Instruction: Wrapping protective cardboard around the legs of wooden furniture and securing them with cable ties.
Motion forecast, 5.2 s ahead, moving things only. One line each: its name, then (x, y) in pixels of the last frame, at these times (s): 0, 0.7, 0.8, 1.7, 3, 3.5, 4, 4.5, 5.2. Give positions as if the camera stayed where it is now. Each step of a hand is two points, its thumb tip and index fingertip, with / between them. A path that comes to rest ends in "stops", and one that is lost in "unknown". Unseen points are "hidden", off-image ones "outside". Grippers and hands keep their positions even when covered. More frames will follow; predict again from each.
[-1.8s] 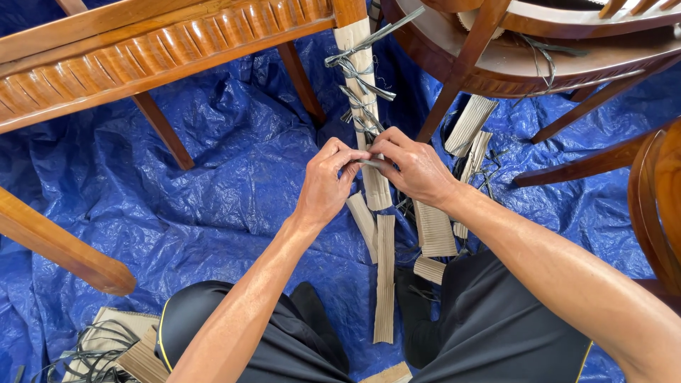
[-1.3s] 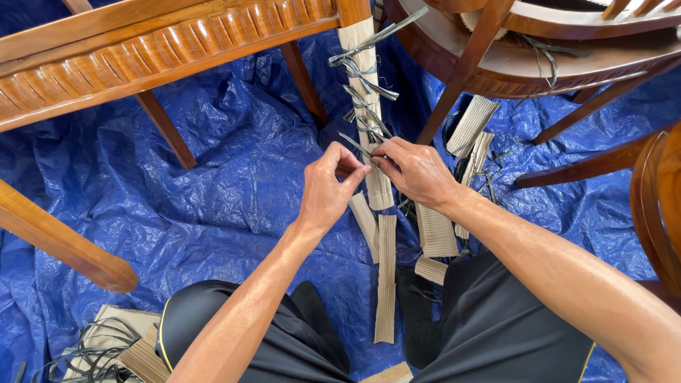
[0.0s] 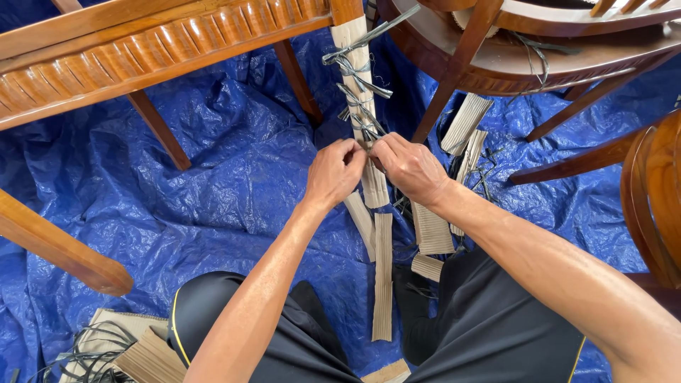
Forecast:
left hand: (360, 150)/(361, 156) (339, 139)/(346, 143) (335, 135)/(340, 141) (364, 146)/(359, 144) (367, 156)/(359, 158) (359, 151)/(360, 144) (362, 152)/(362, 146) (361, 147)/(359, 143) (363, 152)/(360, 150)
right hand: (378, 158)/(381, 155) (385, 153)/(396, 153) (391, 152)/(401, 153) (380, 158)/(387, 154) (366, 155)/(365, 146) (370, 146)/(369, 143) (371, 141)/(378, 138) (368, 155)/(370, 146) (373, 148)/(373, 146)

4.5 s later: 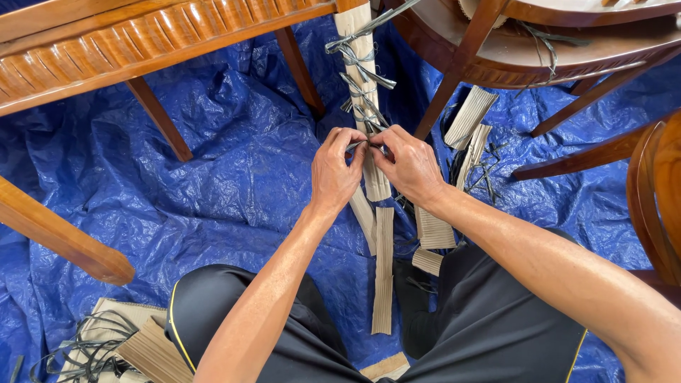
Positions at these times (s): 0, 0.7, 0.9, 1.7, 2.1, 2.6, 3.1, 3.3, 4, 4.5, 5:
gray-green plastic tie strip: (367, 144) (367, 141) (366, 139) (372, 137) (382, 126) stops
gray-green plastic tie strip: hidden hidden hidden hidden hidden (448, 195) (448, 168) (421, 139) (355, 150) (372, 166) (371, 161)
left hand: (365, 142)/(363, 138) (367, 148)/(364, 145) (365, 148)/(363, 145) (353, 146)/(349, 147) (349, 140)/(343, 124) (349, 140)/(343, 125) (331, 138)/(326, 128) (333, 146)/(329, 132) (348, 152)/(348, 151) (354, 176)/(355, 178) (367, 183)/(364, 182)
right hand: (372, 150)/(374, 141) (377, 143)/(378, 141) (374, 147)/(377, 147) (390, 128)/(398, 132) (449, 123)/(452, 129) (447, 188)/(451, 194) (451, 161)/(452, 164) (430, 140)/(431, 143) (402, 153)/(403, 157) (384, 174)/(389, 167) (378, 167)/(377, 155)

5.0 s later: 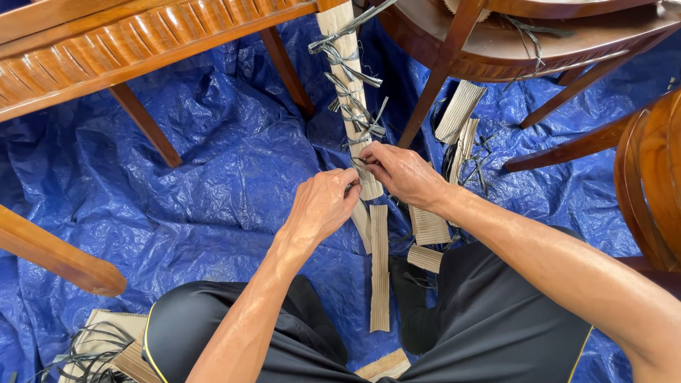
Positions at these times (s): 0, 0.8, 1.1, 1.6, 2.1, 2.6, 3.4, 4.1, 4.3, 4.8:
left hand: (357, 186)/(354, 185) (375, 180)/(371, 179) (346, 151)/(350, 154) (358, 159)/(364, 177) (353, 164)/(358, 167) (326, 149)/(330, 153) (365, 163)/(358, 151) (361, 164)/(355, 155) (352, 165)/(350, 157) (344, 161)/(341, 163)
right hand: (367, 169)/(365, 157) (362, 175)/(357, 167) (361, 174)/(362, 170) (370, 172)/(370, 165) (372, 172)/(372, 164) (388, 154)/(397, 154) (371, 162)/(372, 163) (367, 164)/(367, 159) (366, 160)/(371, 158) (375, 161)/(366, 156)

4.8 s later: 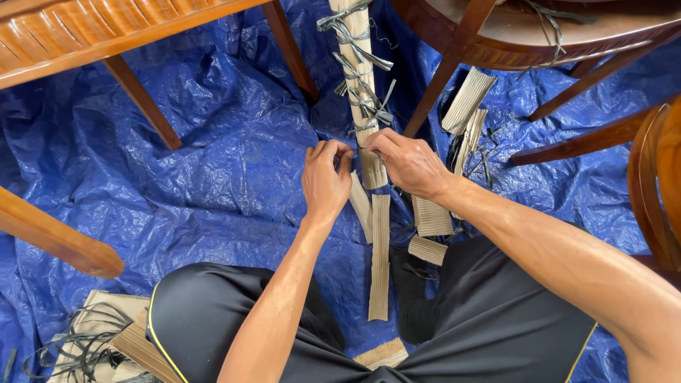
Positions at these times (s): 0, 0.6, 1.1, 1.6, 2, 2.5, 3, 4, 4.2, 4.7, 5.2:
gray-green plastic tie strip: hidden hidden hidden hidden hidden hidden hidden (392, 170) (399, 145) (385, 136) (389, 166)
left hand: (349, 153)/(346, 155) (362, 145)/(357, 146) (363, 155)/(363, 144) (364, 153)/(360, 151) (358, 146)/(362, 146) (352, 140)/(353, 145) (335, 135)/(337, 136) (326, 143)/(328, 139) (333, 140)/(333, 138) (353, 159)/(349, 152) (348, 148)/(345, 155)
right hand: (382, 154)/(373, 148) (366, 156)/(365, 151) (373, 152)/(365, 149) (374, 152)/(372, 145) (370, 149)/(379, 149) (373, 154)/(383, 150) (419, 172)/(420, 165) (396, 168)/(397, 165) (397, 135)/(397, 139) (395, 125)/(390, 131) (398, 174)/(397, 181)

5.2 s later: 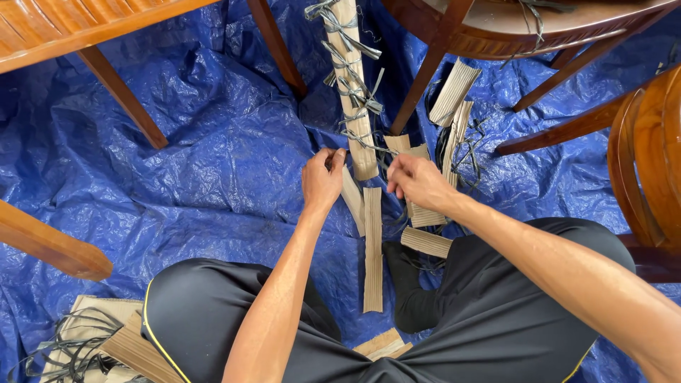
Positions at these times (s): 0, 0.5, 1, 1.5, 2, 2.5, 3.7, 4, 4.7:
gray-green plastic tie strip: (383, 167) (364, 172) (362, 171) (351, 168) (363, 176) (362, 166) (363, 160) (363, 158) (352, 163)
left hand: (342, 150)/(339, 157) (368, 180)/(370, 164) (356, 173)/(358, 168) (355, 181)/(352, 181) (371, 168)/(366, 171) (351, 161)/(353, 163) (335, 156)/(336, 158) (332, 152)/(334, 155) (357, 164)/(351, 167)
right hand: (392, 175)/(391, 181) (374, 174)/(379, 175) (374, 174)/(370, 167) (366, 169)/(366, 166) (369, 174)/(366, 168) (371, 174)/(362, 167) (386, 162)/(391, 161) (389, 167)/(394, 165) (361, 168)/(362, 158)

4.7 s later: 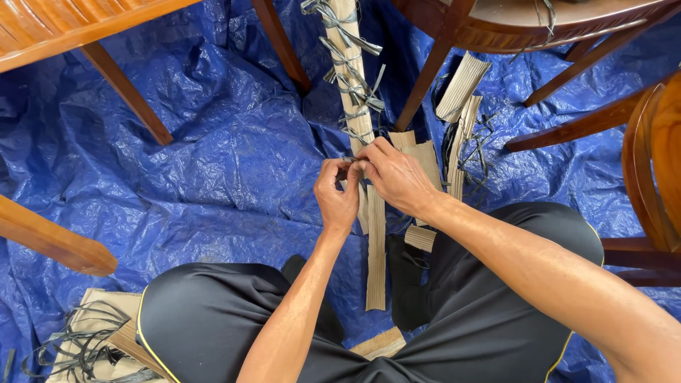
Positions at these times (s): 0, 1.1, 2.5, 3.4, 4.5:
gray-green plastic tie strip: (354, 161) (363, 162) (364, 166) (370, 157) (363, 162)
left hand: (359, 162)/(353, 165) (364, 163)/(359, 163) (357, 163)/(358, 157) (357, 154)/(354, 149) (275, 231)/(271, 211)
right hand: (363, 166)/(365, 155) (367, 165)/(366, 159) (372, 166)/(375, 164) (390, 169)/(386, 165) (392, 135)/(403, 134)

